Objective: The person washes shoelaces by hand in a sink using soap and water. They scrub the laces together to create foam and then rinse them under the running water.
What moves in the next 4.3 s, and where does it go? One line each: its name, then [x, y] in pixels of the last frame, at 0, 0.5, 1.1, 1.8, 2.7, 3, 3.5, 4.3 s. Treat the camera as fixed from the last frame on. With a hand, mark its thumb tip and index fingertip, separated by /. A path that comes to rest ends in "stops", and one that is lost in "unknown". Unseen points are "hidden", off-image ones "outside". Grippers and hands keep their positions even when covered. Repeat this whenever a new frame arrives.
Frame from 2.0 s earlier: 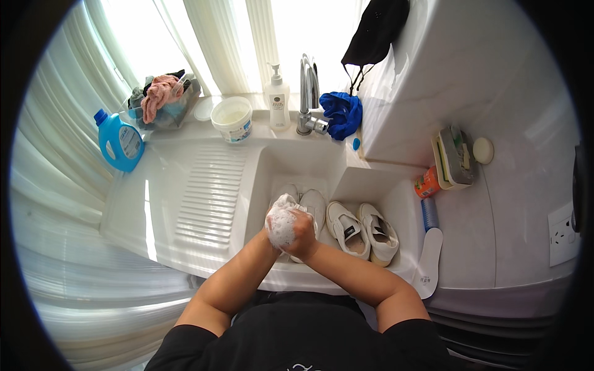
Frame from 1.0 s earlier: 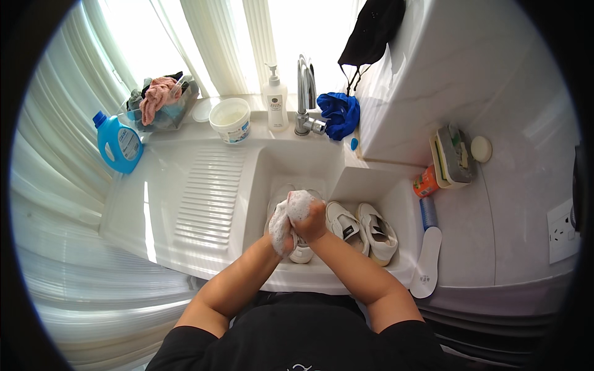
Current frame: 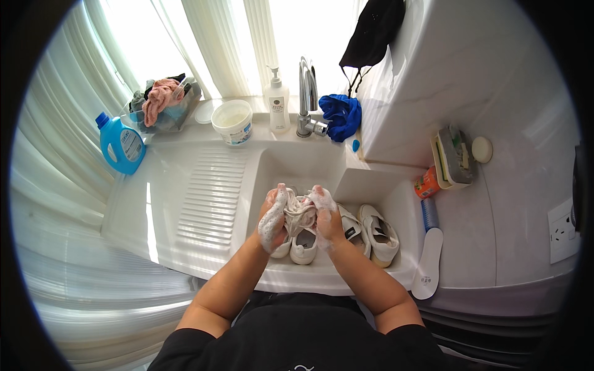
bundle of white shoelaces: [298, 212] [293, 214] [297, 214] [309, 219] [302, 215] [301, 215] [303, 215] [297, 205]
left hand: [278, 184]/[290, 195] [288, 201]/[299, 205] [289, 203]/[301, 209] [295, 193]/[315, 206] [302, 209]/[307, 207] [287, 197]/[305, 200] [287, 199]/[295, 205] [280, 190]/[286, 196]
right hand: [312, 202]/[304, 196] [291, 213]/[293, 207] [295, 213]/[299, 202] [329, 198]/[307, 203] [296, 203]/[301, 200] [312, 185]/[310, 192] [311, 197]/[309, 194] [319, 187]/[309, 190]

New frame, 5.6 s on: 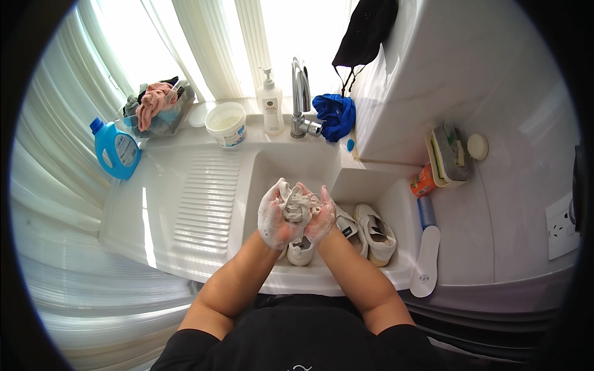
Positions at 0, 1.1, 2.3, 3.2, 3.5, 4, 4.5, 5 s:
bundle of white shoelaces: [298, 205] [283, 210] [297, 212] [284, 193] [298, 212] [280, 213] [279, 221] [294, 219]
left hand: [276, 185]/[289, 190] [284, 195]/[291, 194] [295, 202]/[305, 197] [283, 192]/[288, 185] [292, 197]/[301, 203] [282, 202]/[293, 205] [291, 199]/[300, 202] [291, 203]/[304, 207]
right hand: [317, 186]/[299, 185] [286, 209]/[289, 192] [298, 199]/[297, 196] [308, 209]/[282, 231] [321, 180]/[296, 184] [278, 217]/[281, 210] [279, 222]/[286, 213] [286, 213]/[292, 203]

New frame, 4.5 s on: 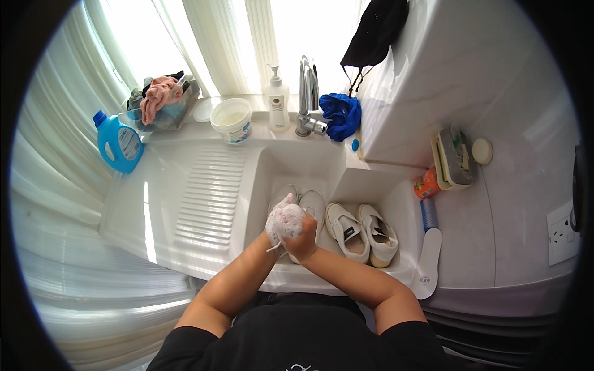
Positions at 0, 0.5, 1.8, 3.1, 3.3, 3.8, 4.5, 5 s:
bundle of white shoelaces: [282, 219] [296, 217] [303, 219] [301, 209] [294, 203] [301, 203] [299, 214] [291, 202]
left hand: [294, 198]/[304, 201] [294, 202]/[307, 205] [289, 200]/[305, 204] [303, 205]/[310, 200] [301, 202]/[302, 198] [280, 194]/[301, 199] [292, 197]/[303, 201] [291, 196]/[301, 202]
right hand: [282, 220]/[289, 211] [289, 211]/[295, 202] [297, 204]/[302, 202] [316, 183]/[308, 191] [322, 183]/[303, 198] [315, 185]/[317, 195] [288, 208]/[294, 199] [283, 220]/[290, 215]

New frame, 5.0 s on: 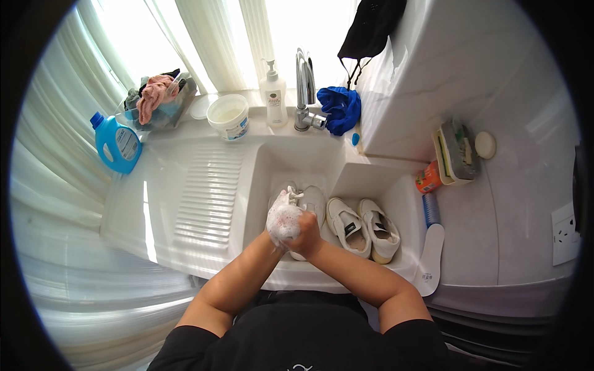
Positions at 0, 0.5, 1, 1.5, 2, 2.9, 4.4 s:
bundle of white shoelaces: [291, 198] [308, 210] [296, 210] [290, 202] [294, 207] [286, 206] [294, 201]
left hand: [291, 192]/[300, 198] [300, 191]/[311, 196] [282, 193]/[302, 201] [290, 199]/[303, 205] [275, 179]/[298, 188] [284, 190]/[302, 199] [270, 176]/[281, 186]
right hand: [282, 217]/[289, 212] [310, 183]/[308, 186] [291, 202]/[297, 197] [281, 212]/[289, 209] [314, 185]/[303, 188] [282, 216]/[286, 208] [313, 187]/[310, 186]

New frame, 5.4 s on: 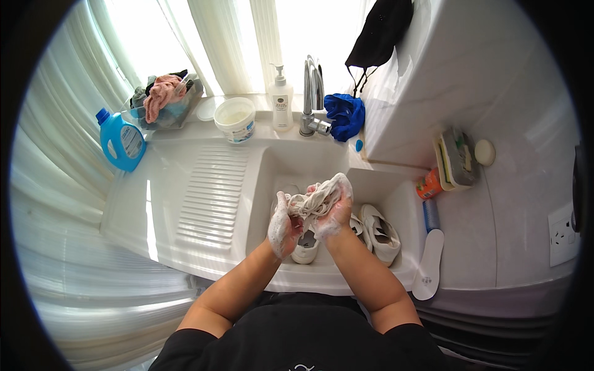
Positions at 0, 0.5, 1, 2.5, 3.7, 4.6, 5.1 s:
bundle of white shoelaces: [313, 201] [302, 212] [306, 219] [304, 211] [296, 206] [289, 212] [286, 211]
left hand: [282, 192]/[300, 200] [295, 198]/[304, 203] [288, 196]/[299, 200] [276, 186]/[287, 195] [301, 206]/[306, 205] [291, 195]/[305, 203] [286, 193]/[300, 200]
right hand: [340, 181]/[322, 181] [297, 204]/[304, 202] [293, 207]/[298, 204] [313, 182]/[312, 190] [289, 208]/[294, 212] [293, 206]/[298, 204] [288, 210]/[290, 205]

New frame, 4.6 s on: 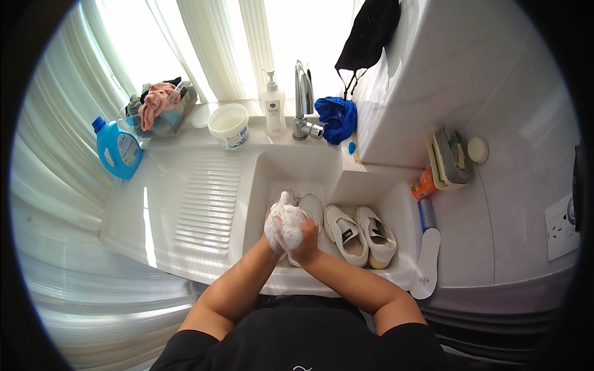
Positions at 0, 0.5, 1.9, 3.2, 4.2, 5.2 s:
bundle of white shoelaces: [285, 215] [282, 214] [290, 219] [291, 220] [294, 220] [304, 223]
left hand: [287, 199]/[300, 207] [281, 197]/[295, 203] [277, 193]/[300, 201] [284, 200]/[289, 205] [289, 197]/[309, 208] [298, 201]/[302, 206]
right hand: [288, 210]/[293, 207] [283, 214]/[285, 209] [285, 210]/[291, 209] [283, 211]/[289, 213] [288, 220]/[295, 219] [295, 206]/[295, 205]

